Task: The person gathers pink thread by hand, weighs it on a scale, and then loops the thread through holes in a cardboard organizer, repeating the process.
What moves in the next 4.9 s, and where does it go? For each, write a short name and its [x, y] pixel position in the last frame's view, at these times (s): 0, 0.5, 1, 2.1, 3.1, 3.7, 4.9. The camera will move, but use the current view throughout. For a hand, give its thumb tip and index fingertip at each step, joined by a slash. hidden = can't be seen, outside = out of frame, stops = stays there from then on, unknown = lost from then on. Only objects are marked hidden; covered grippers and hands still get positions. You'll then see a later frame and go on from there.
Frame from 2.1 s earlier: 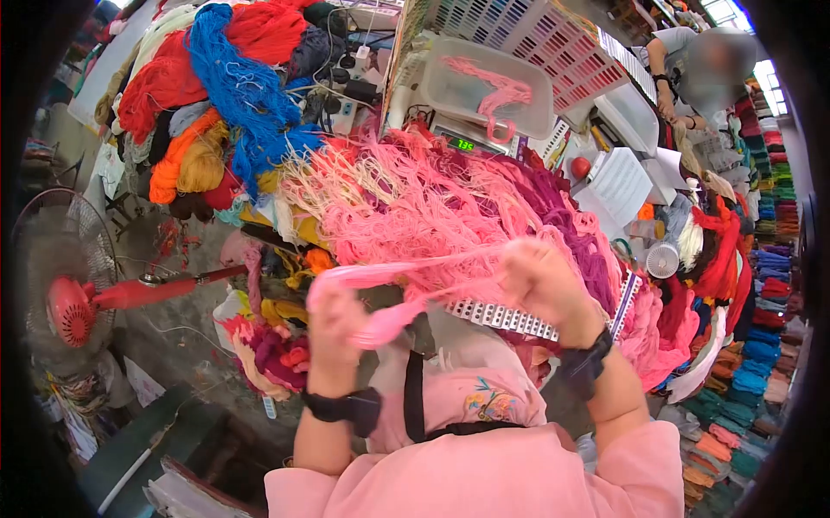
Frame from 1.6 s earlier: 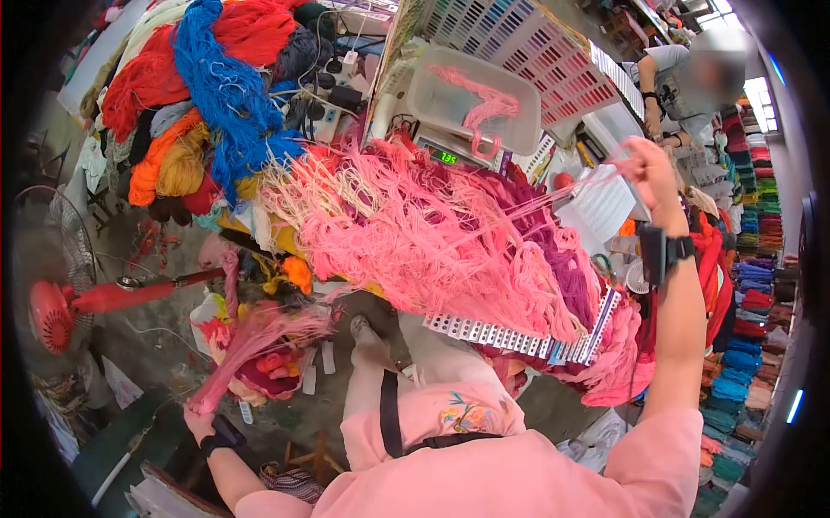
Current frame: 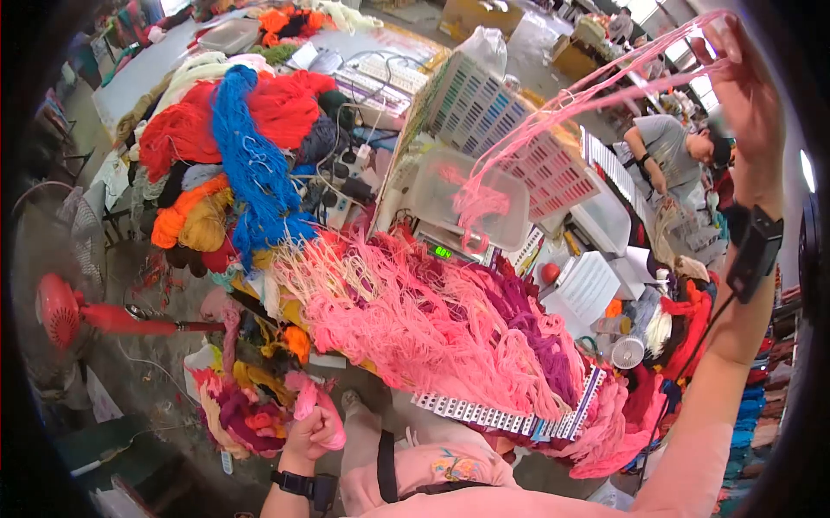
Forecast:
large pink thread hank: [315, 404] [235, 434] [260, 384] [302, 462] [349, 399] [324, 377] [323, 382]
left hand: [313, 408]/[327, 419] [274, 442]/[277, 413] [278, 385]/[287, 384] [352, 480]/[366, 451] [382, 396]/[388, 400] [392, 392]/[401, 384] [303, 400]/[316, 398]

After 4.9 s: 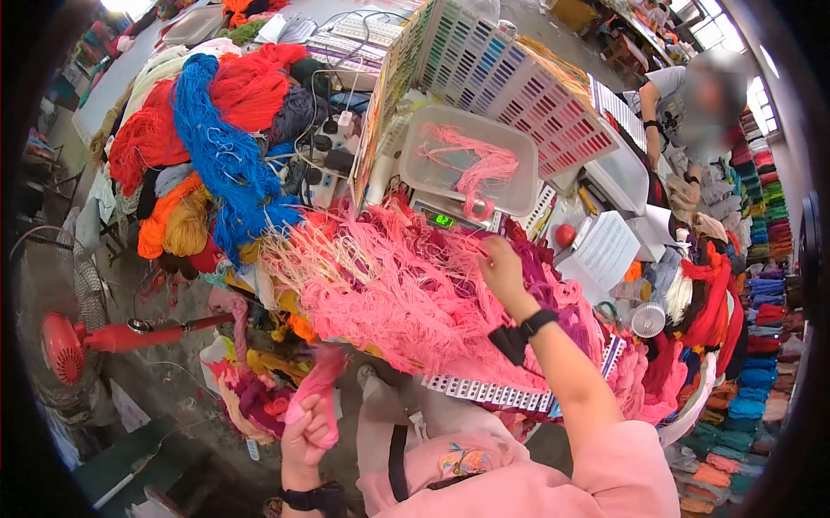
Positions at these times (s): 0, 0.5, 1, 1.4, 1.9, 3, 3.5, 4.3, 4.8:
large pink thread hank: [319, 386] [339, 396] [353, 398] [363, 411] [371, 419] [346, 379] [336, 378] [315, 454] [369, 487]
small pink thread bundle: [484, 163] [484, 163] [484, 163] [484, 163] [484, 163] [484, 163] [485, 162] [357, 412] hidden
left hand: [300, 407]/[313, 403] [314, 389]/[346, 371] [362, 395]/[384, 374] [360, 400]/[397, 382] [366, 409]/[405, 389] [312, 397]/[327, 410] [316, 423]/[328, 430] [333, 459]/[356, 476] [347, 489]/[408, 460]
right hand: [481, 255]/[482, 248] [376, 441]/[370, 431] [395, 403]/[390, 396] [401, 406]/[394, 404] [400, 423]/[394, 418] [479, 276]/[479, 273] [471, 234]/[472, 236] [387, 459]/[359, 421] [391, 493]/[387, 491]

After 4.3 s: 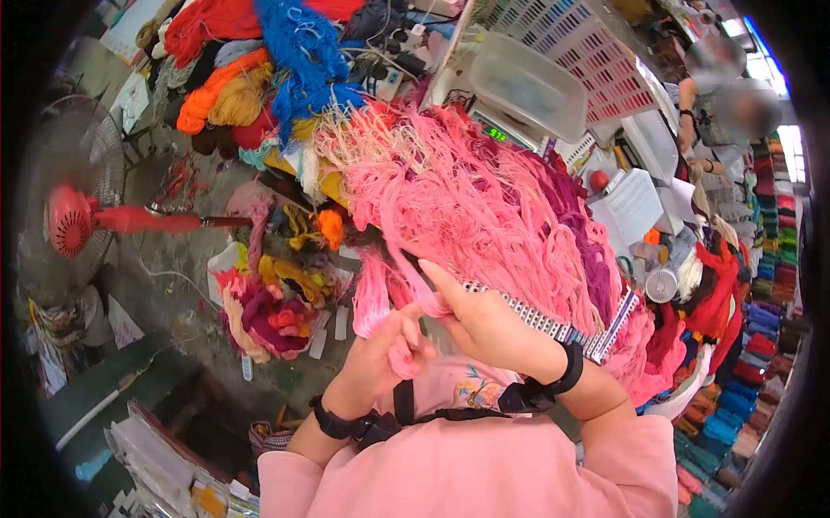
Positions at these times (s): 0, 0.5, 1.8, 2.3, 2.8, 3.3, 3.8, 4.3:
large pink thread hank: [372, 300] [436, 341] [438, 255] [364, 239] [359, 233] [290, 296] [301, 286] [429, 195]
left hand: [393, 309]/[418, 331] [421, 329]/[481, 311] [448, 252]/[461, 251] [223, 277]/[222, 282] [159, 326]/[164, 339] [173, 325]/[177, 325] [161, 275]/[166, 279] [368, 187]/[372, 191]
right hand: [448, 320]/[431, 263] [458, 353]/[452, 351] [488, 259]/[480, 260] [623, 175]/[621, 180] [667, 124]/[664, 122] [657, 147]/[664, 159] [732, 205]/[733, 217] [675, 266]/[670, 267]

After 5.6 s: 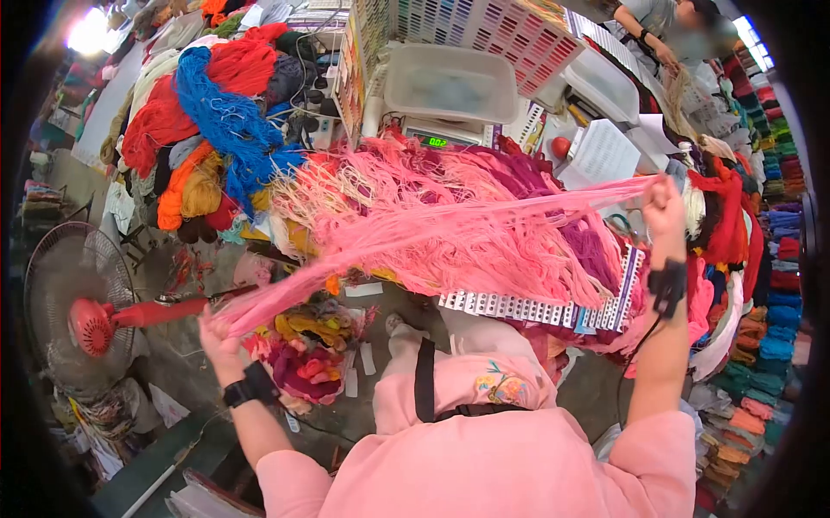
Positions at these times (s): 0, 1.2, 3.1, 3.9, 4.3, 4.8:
large pink thread hank: [331, 262] [415, 227] [233, 364] [337, 312] [332, 270] [370, 247]
small pink thread bundle: hidden hidden [668, 211] [448, 65] [448, 73] [448, 73]
left hand: [200, 314]/[207, 301] [435, 246]/[431, 246] [171, 374]/[174, 370] [285, 336]/[295, 338] [349, 270]/[367, 271] [380, 237]/[398, 227]
right hand: [666, 177]/[660, 171] [519, 225]/[512, 238] [692, 170]/[697, 182] [490, 57]/[489, 58] [460, 187]/[460, 178] [420, 232]/[415, 233]

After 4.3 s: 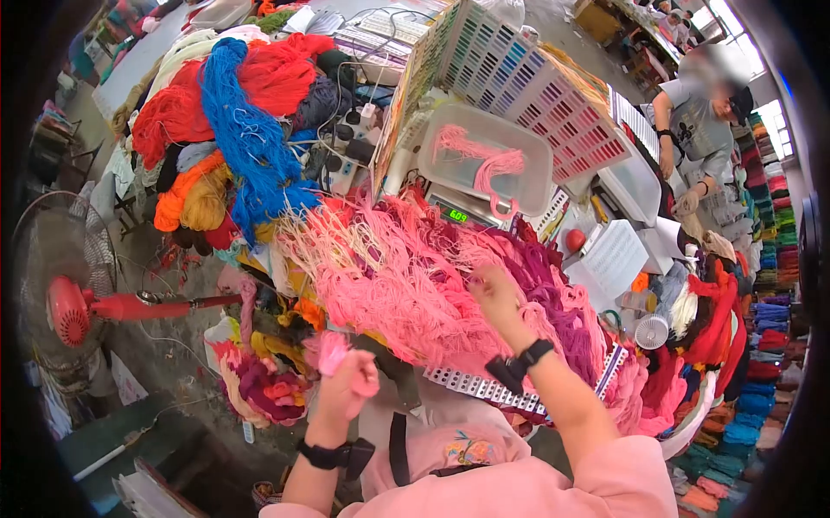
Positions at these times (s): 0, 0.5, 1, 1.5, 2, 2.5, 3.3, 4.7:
large pink thread hank: [335, 352] [379, 343] [385, 339] [383, 334] [344, 367] [369, 418] [442, 385] [569, 397]
small pink thread bundle: [490, 161] [490, 161] [490, 161] [490, 161] [495, 159] [403, 439] [652, 448] [628, 402]
left hand: [353, 357]/[370, 360] [391, 334]/[410, 325] [400, 333]/[425, 324] [395, 327]/[413, 325] [312, 396]/[326, 406] [415, 449]/[427, 427] [438, 325]/[456, 319] [582, 406]/[581, 406]
right hand: [475, 282]/[477, 273] [432, 341]/[427, 339] [414, 348]/[407, 351] [446, 328]/[440, 331] [490, 234]/[491, 233] [438, 458]/[420, 419] [699, 446]/[698, 443] [587, 411]/[590, 404]

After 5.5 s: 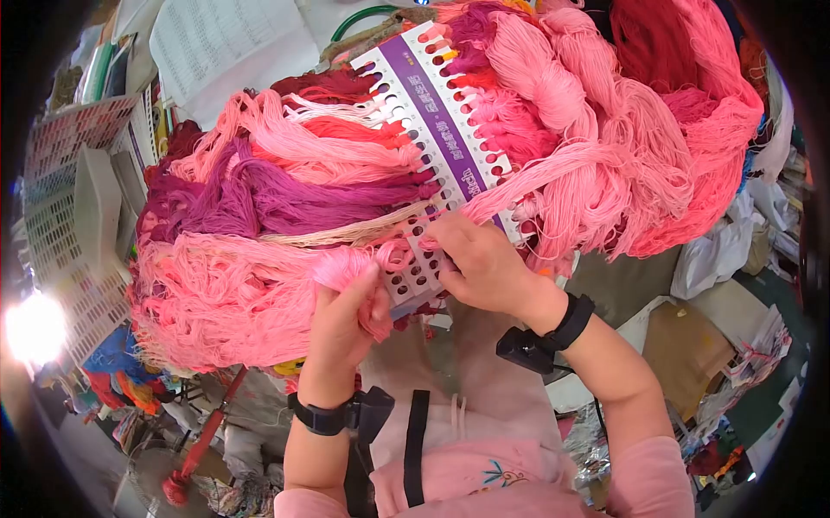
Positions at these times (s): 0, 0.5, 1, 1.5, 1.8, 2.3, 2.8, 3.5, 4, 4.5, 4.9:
large pink thread hank: [344, 272] [353, 265] [339, 284] [366, 256] [363, 263] [230, 318] [344, 274] [306, 345] [272, 329] [250, 334] [378, 271]
small pink thread bundle: hidden hidden hidden hidden hidden hidden hidden hidden [454, 278] [650, 177] [570, 161]
small pink thread bundle: [532, 179] [532, 180] [527, 188] [512, 192] [503, 214] [345, 267] [411, 264] [284, 263] stops
left hand: [375, 267]/[379, 272] [375, 251]/[384, 264] [369, 288]/[386, 249] [404, 258]/[420, 249] [393, 261]/[404, 256] [201, 322]/[202, 306] [373, 277]/[376, 271] [272, 344]/[303, 331] [224, 361]/[240, 343] [229, 345]/[237, 344] [459, 254]/[461, 257]
right hand: [448, 261]/[433, 231] [454, 257]/[433, 226] [454, 254]/[436, 227] [466, 246]/[454, 234] [444, 257]/[428, 238] [446, 256]/[432, 248] [441, 256]/[426, 234] [394, 319]/[375, 310] [585, 248]/[556, 238] [693, 153]/[672, 127] [477, 243]/[473, 236]

